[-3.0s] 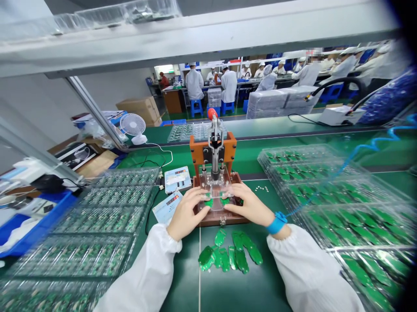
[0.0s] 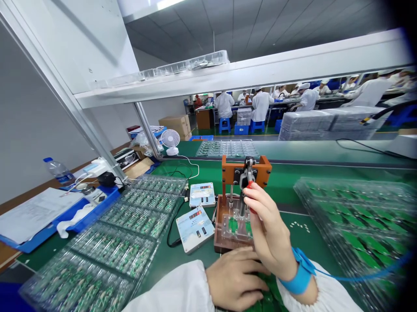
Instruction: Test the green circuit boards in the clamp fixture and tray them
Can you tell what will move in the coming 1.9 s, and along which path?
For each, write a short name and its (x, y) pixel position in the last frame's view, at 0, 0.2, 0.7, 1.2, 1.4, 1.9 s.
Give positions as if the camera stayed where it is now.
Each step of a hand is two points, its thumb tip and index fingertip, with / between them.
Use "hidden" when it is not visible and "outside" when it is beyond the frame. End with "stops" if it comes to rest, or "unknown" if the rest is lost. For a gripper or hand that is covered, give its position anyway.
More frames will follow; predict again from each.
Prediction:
left hand: (267, 297)/(268, 290) (268, 300)/(268, 294) (207, 232)/(208, 200) (207, 236)/(207, 200) (208, 236)/(207, 200) (198, 237)/(200, 200)
right hand: (253, 215)/(244, 198) (254, 215)/(249, 197) stops

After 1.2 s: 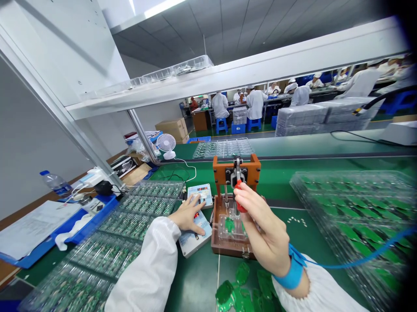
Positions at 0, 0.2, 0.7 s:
left hand: (205, 238)/(204, 202) (206, 238)/(204, 202) (196, 239)/(197, 202)

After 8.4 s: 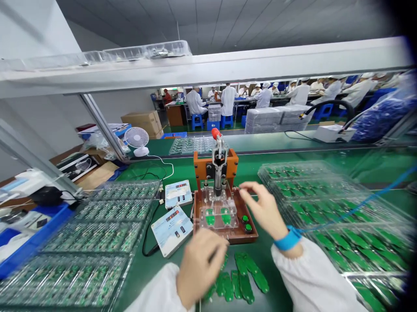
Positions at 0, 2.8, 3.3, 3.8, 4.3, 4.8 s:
green circuit board: hidden hidden (209, 278) (208, 280) (211, 220) (211, 220)
green circuit board: (250, 263) (250, 263) (254, 268) (253, 266) (227, 217) (227, 220)
left hand: (226, 249)/(232, 253) (223, 259)/(230, 255) (192, 293)/(204, 288) (199, 296)/(207, 284) (210, 223)/(211, 216) (211, 225)/(211, 219)
right hand: (242, 188)/(239, 186) (329, 256)/(314, 257) (257, 277)/(247, 260) (255, 276)/(245, 261) (226, 221)/(224, 212) (227, 225)/(224, 218)

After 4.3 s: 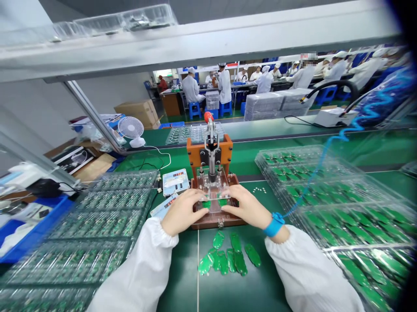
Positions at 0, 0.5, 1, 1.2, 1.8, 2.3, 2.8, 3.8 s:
red-handled clamp lever: (208, 117) (208, 117) (208, 117) (208, 117) (208, 118) (205, 150) (211, 171) (213, 171)
green circuit board: (223, 202) (222, 204) (222, 205) (221, 203) (212, 202) (212, 202) (212, 202) hidden
left hand: (206, 208)/(207, 201) (207, 210)/(207, 204) (203, 209)/(204, 202) (205, 218)/(207, 221) (234, 256)/(237, 241) (235, 256)/(238, 242) (236, 256)/(238, 243) (183, 218)/(181, 185)
right hand: (221, 205)/(219, 197) (222, 209)/(219, 202) (223, 210)/(219, 202) (223, 211)/(219, 203) (215, 105)/(212, 112) (216, 156)/(198, 130) (217, 190)/(207, 178) (217, 192)/(209, 177)

